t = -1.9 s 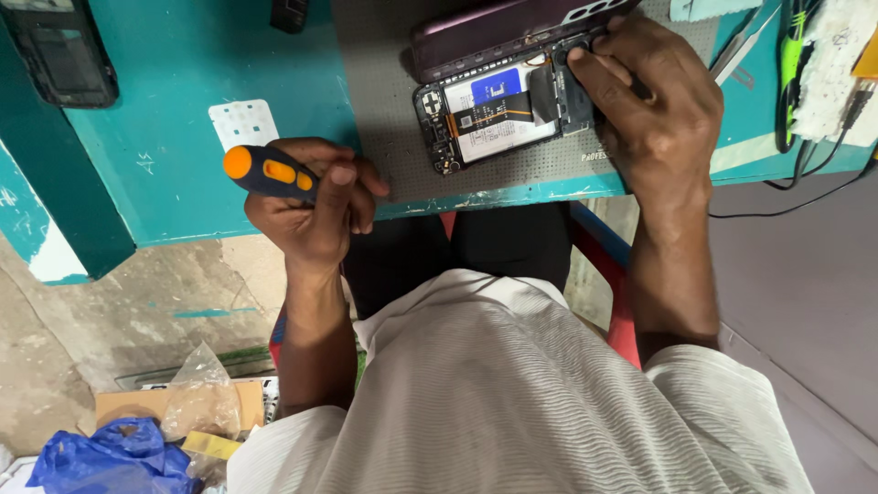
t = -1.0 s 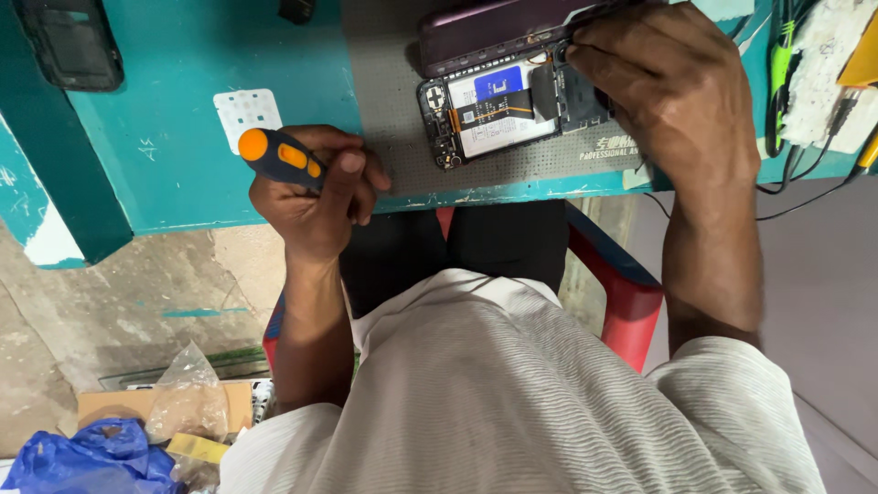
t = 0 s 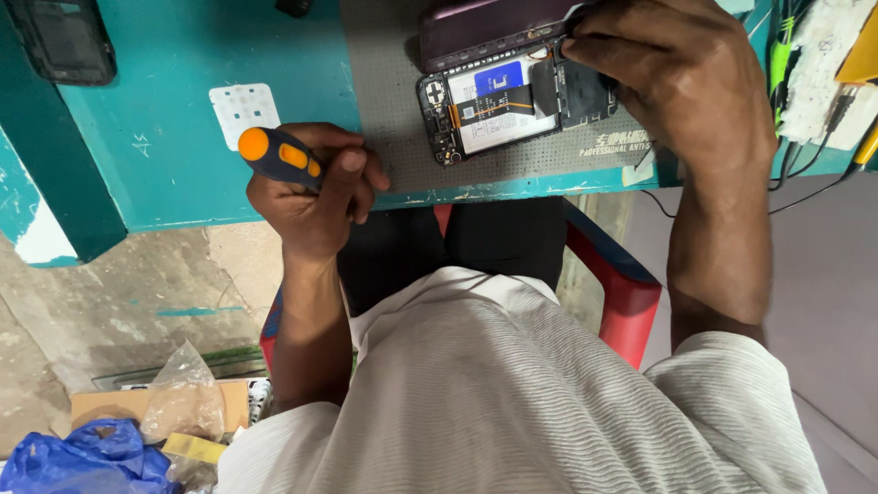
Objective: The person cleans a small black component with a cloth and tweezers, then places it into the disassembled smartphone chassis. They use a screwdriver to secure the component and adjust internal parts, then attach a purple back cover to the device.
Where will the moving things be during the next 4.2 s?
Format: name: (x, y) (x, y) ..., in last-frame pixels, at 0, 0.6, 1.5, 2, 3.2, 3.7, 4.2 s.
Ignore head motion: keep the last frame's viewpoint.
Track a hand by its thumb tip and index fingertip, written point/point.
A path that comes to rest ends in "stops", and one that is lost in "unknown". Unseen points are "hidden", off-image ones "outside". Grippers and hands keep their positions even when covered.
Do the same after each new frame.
orange and dark blue screwdriver: (288, 158) (292, 159) (328, 196) (312, 205) (292, 197) (299, 186) (474, 208)
small black camera cover component: (582, 81) (578, 84) (567, 86) (567, 79) (616, 129) (619, 158) (559, 206)
left hand: (351, 147)/(350, 141) (354, 149)/(352, 143) (388, 176)/(379, 172) (383, 186)/(367, 171) (363, 175)/(357, 164) (364, 170)/(356, 164) (511, 227)/(514, 205)
right hand: (613, 63)/(585, 49) (615, 74)/(577, 46) (586, 80)/(568, 55) (588, 77)/(568, 46) (624, 131)/(682, 75) (612, 172)/(740, 85) (592, 194)/(734, 98)

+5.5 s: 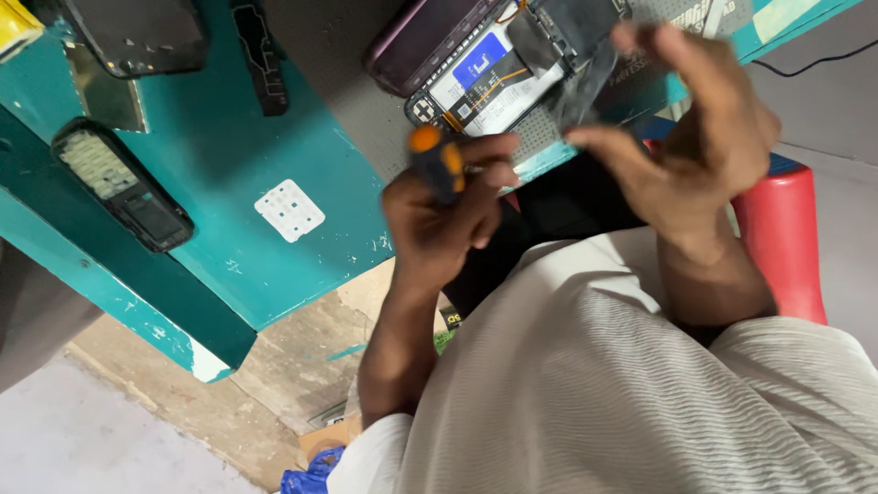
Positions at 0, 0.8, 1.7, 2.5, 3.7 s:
orange and dark blue screwdriver: (439, 167) (357, 240) (349, 246) (346, 249) (358, 259)
small black camera cover component: (587, 82) outside outside outside (532, 5)
left hand: (492, 174)/(496, 151) (420, 209)/(415, 193) (417, 217)/(402, 196) (415, 217)/(399, 200) (421, 225)/(404, 203)
right hand: (550, 138)/(654, 23) (510, 40)/outside (501, 10)/outside (513, 6)/outside outside

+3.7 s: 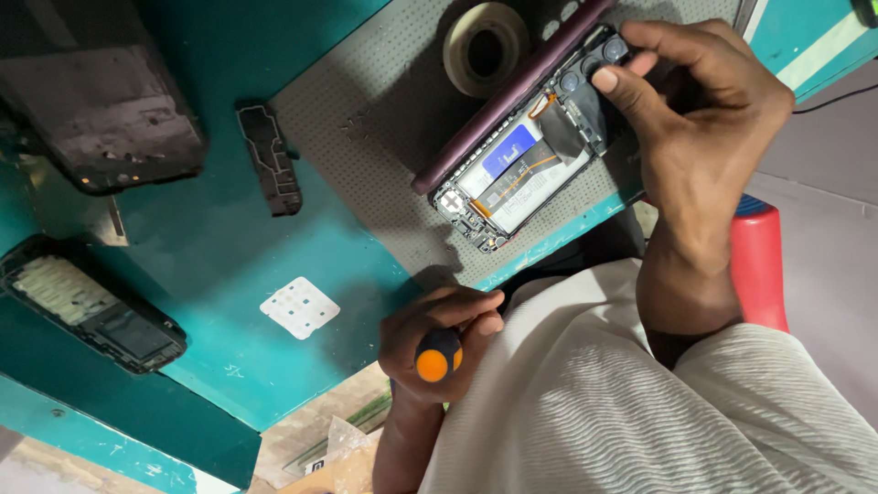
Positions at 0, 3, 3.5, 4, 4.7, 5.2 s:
orange and dark blue screwdriver: (440, 355) (465, 279) (471, 279) (494, 255) (838, 74) (791, 43)
small black camera cover component: (593, 80) (656, 104) stops
left hand: (498, 308)/(484, 291) (516, 260)/(512, 239) (523, 259)/(518, 236) (546, 254)/(534, 212) (463, 253)/(462, 245) (459, 236)/(463, 239)

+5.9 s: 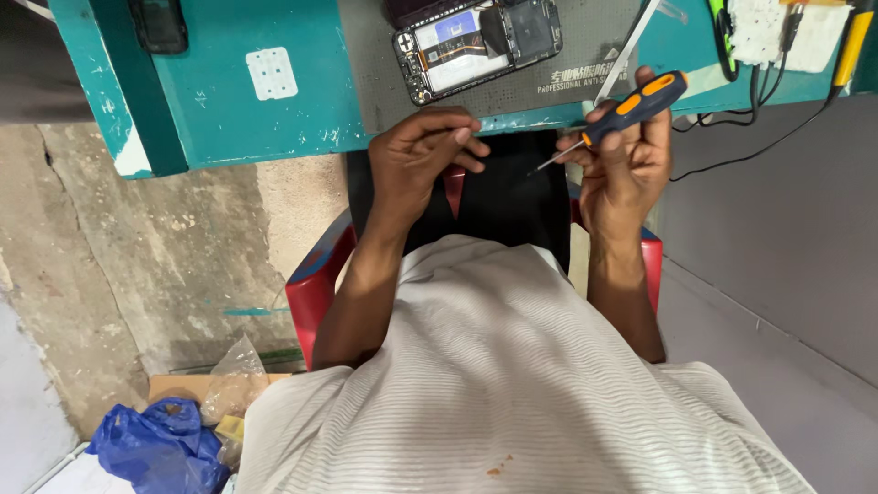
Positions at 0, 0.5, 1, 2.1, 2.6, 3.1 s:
orange and dark blue screwdriver: (620, 115) (639, 117) (617, 139) (607, 132) (616, 99) hidden
left hand: (465, 132)/(469, 118) (514, 138)/(513, 115) (516, 140)/(500, 98) (521, 141)/(509, 104) (536, 112)/(523, 73) (511, 18)/outside
right hand: (615, 130)/(645, 73) (601, 125)/(746, 99) (583, 145)/(722, 140) (561, 135)/(684, 133) (572, 100)/(699, 83) outside

